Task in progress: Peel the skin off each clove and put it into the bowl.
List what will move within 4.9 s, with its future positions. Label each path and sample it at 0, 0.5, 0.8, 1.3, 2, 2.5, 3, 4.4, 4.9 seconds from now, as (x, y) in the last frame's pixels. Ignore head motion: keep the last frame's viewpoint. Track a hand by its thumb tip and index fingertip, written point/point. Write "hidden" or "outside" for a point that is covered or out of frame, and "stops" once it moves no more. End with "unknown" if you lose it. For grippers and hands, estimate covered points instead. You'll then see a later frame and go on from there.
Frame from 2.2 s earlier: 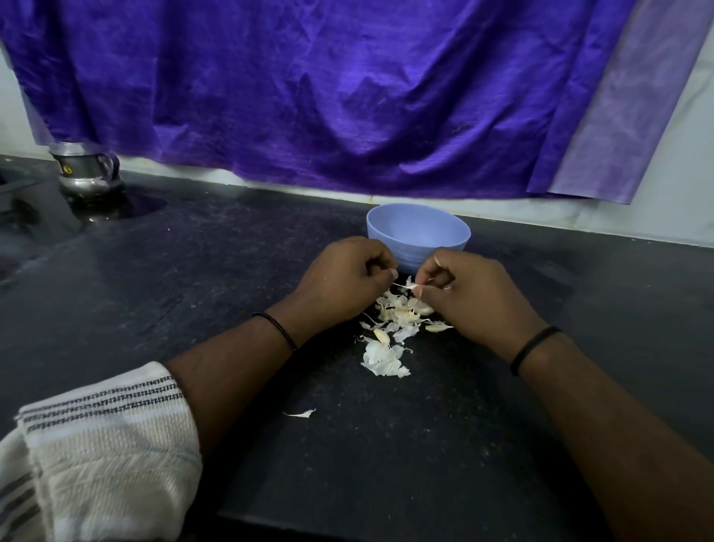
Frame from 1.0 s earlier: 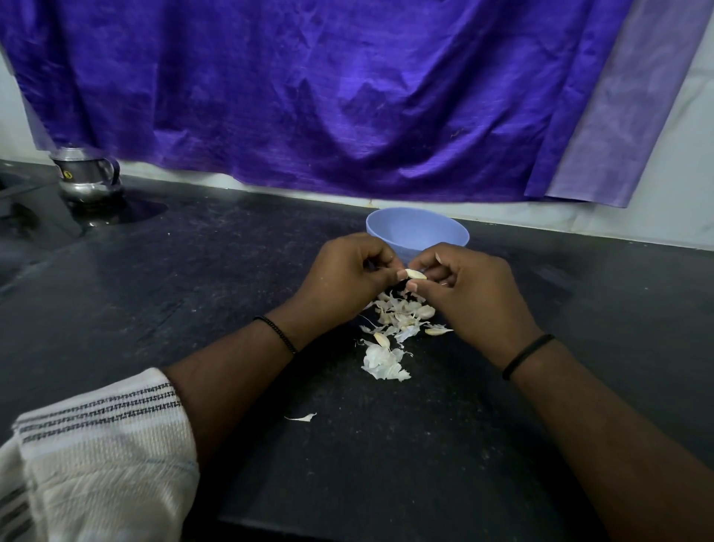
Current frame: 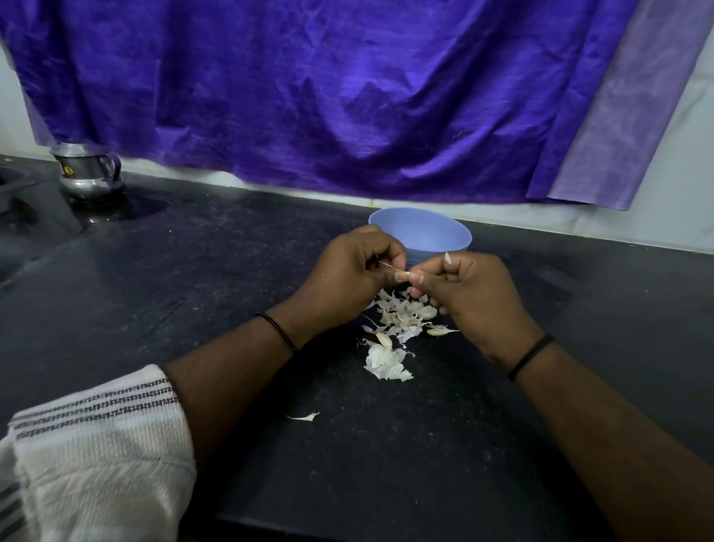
small slender garlic clove: (407, 274) (404, 269) (407, 262) (412, 245) (405, 243) (420, 238) (429, 233) (414, 256) (412, 261)
left hand: (403, 279)/(399, 275) (399, 272)/(396, 270) (401, 262)/(399, 263) (402, 247)/(404, 248) (395, 244)/(393, 241) (392, 246)/(393, 242) (382, 252)/(401, 242) (406, 257)/(402, 250) (395, 258)/(399, 258)
right hand: (408, 273)/(408, 276) (408, 271)/(406, 274) (410, 263)/(407, 264) (418, 249)/(408, 252) (404, 254)/(400, 233) (419, 244)/(414, 230) (432, 237)/(428, 232) (418, 247)/(429, 256) (415, 254)/(408, 258)

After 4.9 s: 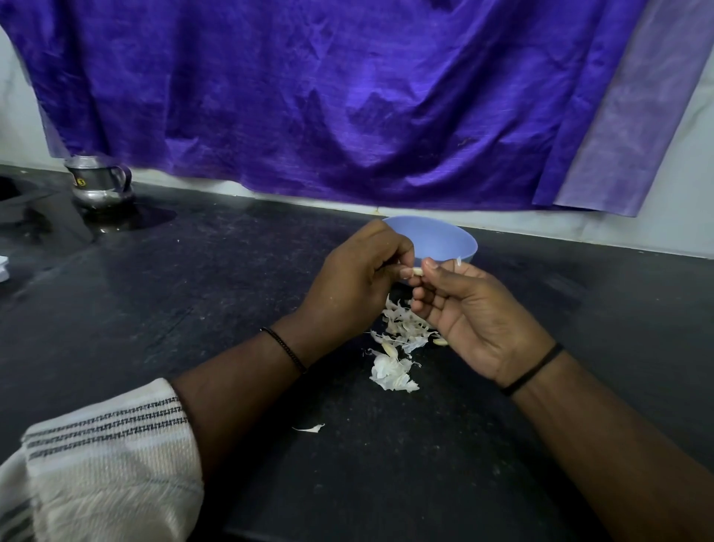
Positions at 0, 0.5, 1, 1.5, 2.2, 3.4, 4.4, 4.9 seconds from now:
left hand: (400, 267)/(405, 267) (396, 259)/(400, 257) (401, 256)/(411, 253) (400, 270)/(407, 272) (406, 262)/(411, 264) (403, 283)/(405, 290) (407, 270)/(409, 279) (397, 266)/(401, 274)
right hand: (420, 263)/(414, 267) (419, 258)/(417, 261) (422, 260)/(420, 261) (421, 272)/(425, 273) (425, 257)/(421, 258) (419, 264)/(423, 291) (421, 255)/(411, 279) (410, 280)/(407, 260)

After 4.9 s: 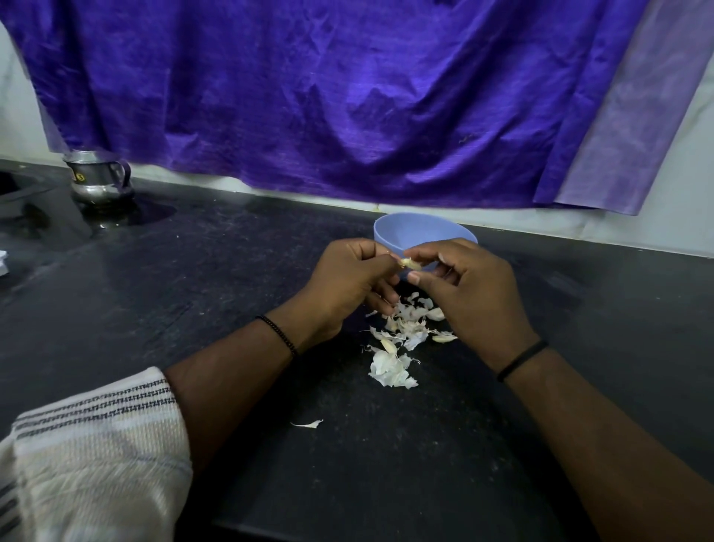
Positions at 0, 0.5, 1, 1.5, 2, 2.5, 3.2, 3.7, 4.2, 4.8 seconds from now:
small slender garlic clove: (411, 264) (413, 264) (414, 261) (423, 250) (432, 242) (414, 252) (404, 261) (408, 264) (416, 264) (417, 260)
left hand: (397, 263)/(401, 271) (404, 265)/(408, 272) (402, 266)/(404, 270) (402, 262)/(404, 268) (399, 267)/(392, 265) (398, 252)/(398, 252) (398, 264)/(399, 270) (396, 269)/(401, 272) (394, 269)/(399, 271) (382, 261)/(382, 270)
right hand: (411, 277)/(407, 256) (413, 271)/(412, 261) (411, 268)/(414, 257) (421, 256)/(424, 245) (433, 247)/(428, 231) (423, 252)/(419, 251) (410, 266)/(413, 264) (414, 265)/(412, 255) (423, 263)/(413, 251) (418, 259)/(423, 246)

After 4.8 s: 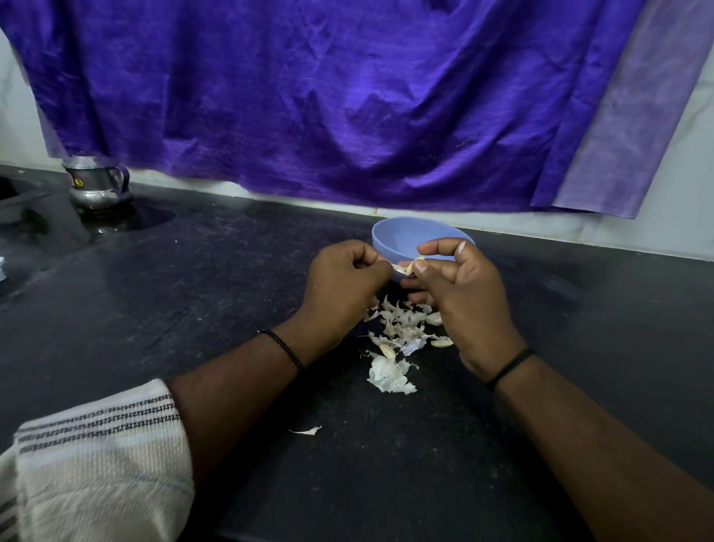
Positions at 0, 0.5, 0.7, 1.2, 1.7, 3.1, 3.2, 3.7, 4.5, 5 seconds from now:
small slender garlic clove: (415, 265) (413, 265) (408, 267) (407, 268) (408, 265) (422, 252) (423, 251) hidden hidden hidden
pale garlic clove: (435, 320) (435, 320) (435, 320) (435, 320) (435, 320) (435, 320) (435, 320) (435, 320) (423, 287) (419, 287)
garlic clove with long tip: hidden hidden hidden hidden hidden (437, 314) (437, 314) (437, 314) (418, 278) (408, 277)
left hand: (381, 265)/(380, 275) (398, 254)/(398, 257) (401, 260)/(401, 259) (397, 264)/(401, 266) (393, 263)/(396, 265) (391, 282)/(385, 292) (384, 277)/(386, 286) (391, 296)/(387, 281) (413, 285)/(413, 281) (406, 281)/(404, 282)
right hand: (416, 264)/(421, 251) (415, 264)/(413, 246) (411, 267)/(411, 247) (403, 278)/(411, 249) (414, 270)/(411, 247) (436, 215)/(427, 213) (438, 215)/(429, 216) (438, 299)/(428, 293) (420, 295)/(428, 292) (417, 290)/(418, 282)

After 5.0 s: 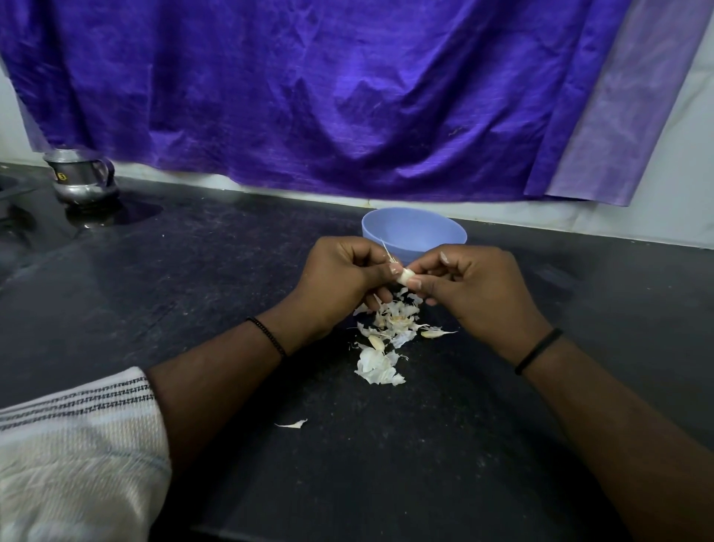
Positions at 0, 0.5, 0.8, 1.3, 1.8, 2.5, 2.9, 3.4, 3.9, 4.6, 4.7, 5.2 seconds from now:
pale garlic clove: (407, 277) (419, 259) (411, 269) (405, 273) (402, 279) (406, 277) (405, 278) (398, 280) (398, 273) (403, 256) (408, 245) (407, 258)
garlic clove with long tip: (396, 267) (385, 280) (379, 323) stops
left hand: (395, 271)/(393, 273) (385, 281)/(381, 285) (398, 286)/(393, 272) (398, 276)/(394, 274) (394, 279)/(392, 281) (393, 276)/(395, 266) (395, 278)/(398, 281) (389, 284)/(389, 292) (388, 273)/(386, 283) (387, 269)/(378, 280) (385, 271)/(378, 280) (381, 276)/(385, 281)
right hand: (406, 280)/(407, 273) (422, 262)/(411, 252) (415, 268)/(408, 263) (412, 273)/(406, 276) (408, 278)/(402, 280) (410, 284)/(405, 280) (408, 285)/(408, 276) (401, 284)/(401, 278) (403, 271)/(398, 270) (405, 258)/(402, 254) (410, 250)/(408, 244) (410, 253)/(405, 258)

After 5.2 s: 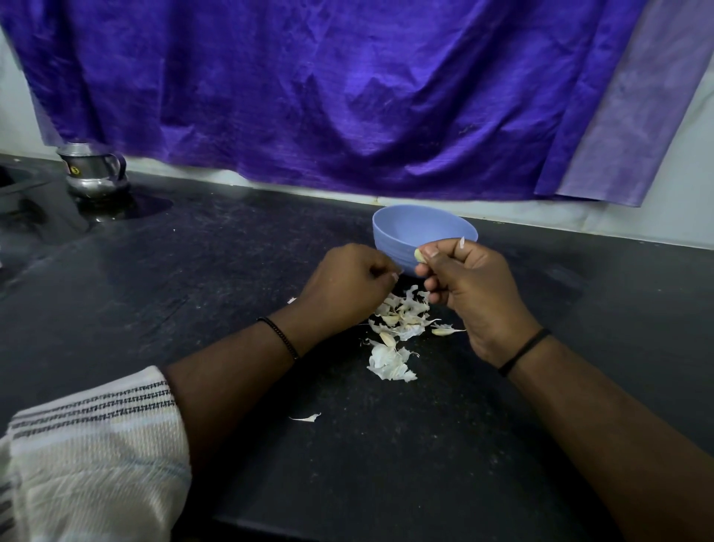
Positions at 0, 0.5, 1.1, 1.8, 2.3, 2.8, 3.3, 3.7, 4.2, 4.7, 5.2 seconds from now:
pale garlic clove: (419, 255) (408, 260) (405, 262) (411, 262) (412, 262) (410, 265) (410, 267) (406, 262) (402, 265) (405, 266) (407, 273)
left hand: (392, 273)/(396, 278) (399, 261)/(401, 262) (398, 262)/(405, 255) (404, 265)/(401, 266) (405, 268)/(405, 267) (400, 268)/(402, 271) (398, 268)/(397, 272) (397, 265)/(395, 270) (392, 265)/(391, 269) (384, 262)/(385, 266) (369, 244)/(369, 253)
right hand: (422, 251)/(417, 255) (416, 257)/(412, 261) (411, 263)/(413, 259) (418, 264)/(416, 255) (419, 266)/(414, 256) (420, 266)/(414, 258) (415, 270)/(408, 262) (405, 270)/(402, 264) (408, 265)/(399, 265) (413, 265)/(400, 266) (416, 273)/(404, 271)

